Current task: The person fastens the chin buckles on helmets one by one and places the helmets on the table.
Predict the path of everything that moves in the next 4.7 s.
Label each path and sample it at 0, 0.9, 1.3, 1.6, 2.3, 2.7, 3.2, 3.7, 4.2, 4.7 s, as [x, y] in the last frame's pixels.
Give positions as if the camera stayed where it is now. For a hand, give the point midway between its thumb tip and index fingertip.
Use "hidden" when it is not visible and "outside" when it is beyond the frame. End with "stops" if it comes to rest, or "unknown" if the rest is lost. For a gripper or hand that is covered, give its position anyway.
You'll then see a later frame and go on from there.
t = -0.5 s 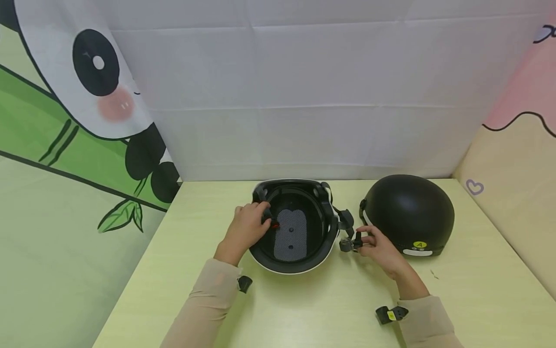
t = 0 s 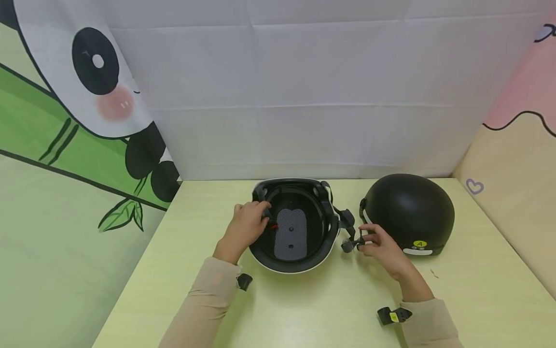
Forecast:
right hand: [351, 237] [354, 236] [355, 236] [354, 236] [355, 235] [354, 235] [355, 235] [356, 232] [357, 231] [354, 223]

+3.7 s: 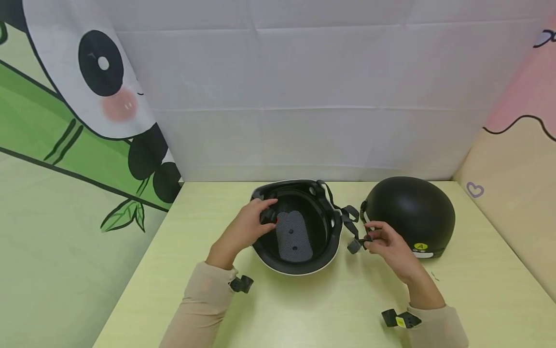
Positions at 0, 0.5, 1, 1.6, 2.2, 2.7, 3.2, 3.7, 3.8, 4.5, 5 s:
left hand: [270, 212] [268, 217] [270, 215] [270, 206] [276, 208] [280, 211] [283, 216] stops
right hand: [357, 234] [358, 233] [355, 224] [335, 215] [316, 216] [303, 214] [298, 216] [298, 215] [298, 215] [292, 216] [293, 216]

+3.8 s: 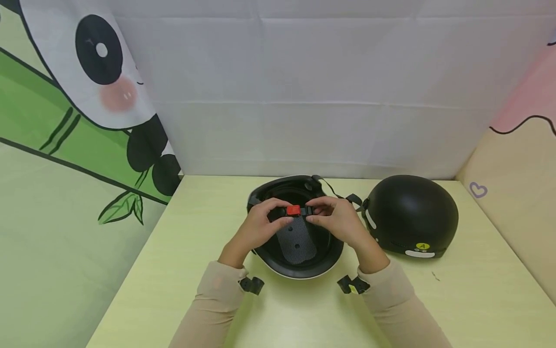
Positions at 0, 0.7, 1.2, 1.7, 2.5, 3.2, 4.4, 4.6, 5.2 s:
left hand: [285, 214] [285, 215] [285, 214] [284, 214] [284, 214] [285, 218] [271, 218] [266, 217] [253, 213]
right hand: [299, 212] [293, 213] [295, 213] [295, 212] [296, 212] [312, 203] [338, 194] [337, 196] [330, 199]

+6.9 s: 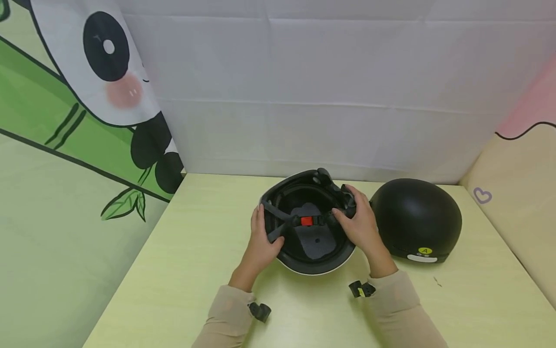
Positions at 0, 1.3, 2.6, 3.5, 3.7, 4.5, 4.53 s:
white helmet with black lining and chin strap: [308, 221] [314, 222] [316, 224] [320, 231] stops
left hand: [264, 219] [274, 224] [281, 229] [279, 230] [279, 230] [274, 229] [274, 229]
right hand: [331, 197] [331, 194] [316, 193] [340, 194] [343, 198] unknown

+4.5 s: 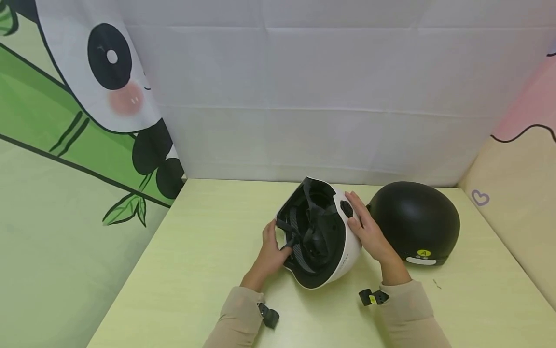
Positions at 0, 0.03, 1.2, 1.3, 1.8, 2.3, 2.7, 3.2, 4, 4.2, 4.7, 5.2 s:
white helmet with black lining and chin strap: [320, 232] [320, 232] [317, 235] [317, 235] [317, 236] [317, 237] [316, 235] [321, 233] [337, 227] [336, 228] [324, 229] [320, 231]
left hand: [274, 231] [274, 231] [305, 207] [309, 207] [317, 202] [320, 201] [315, 200] [312, 199] [309, 200] [306, 201] [289, 204] [283, 206]

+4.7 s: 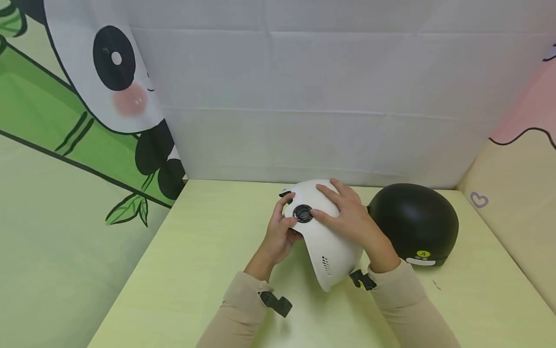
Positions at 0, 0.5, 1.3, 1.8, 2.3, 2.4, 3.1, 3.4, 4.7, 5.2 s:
white helmet with black lining and chin strap: [324, 231] [320, 233] [319, 232] [314, 230] [310, 232] [310, 232] [310, 232] [309, 233] [282, 243] [279, 244]
left hand: [290, 206] [284, 208] [281, 205] [272, 204] [266, 204] [266, 203] [283, 201] [298, 197] [269, 213] [255, 218]
right hand: [309, 198] [304, 200] [312, 197] [332, 200] unknown

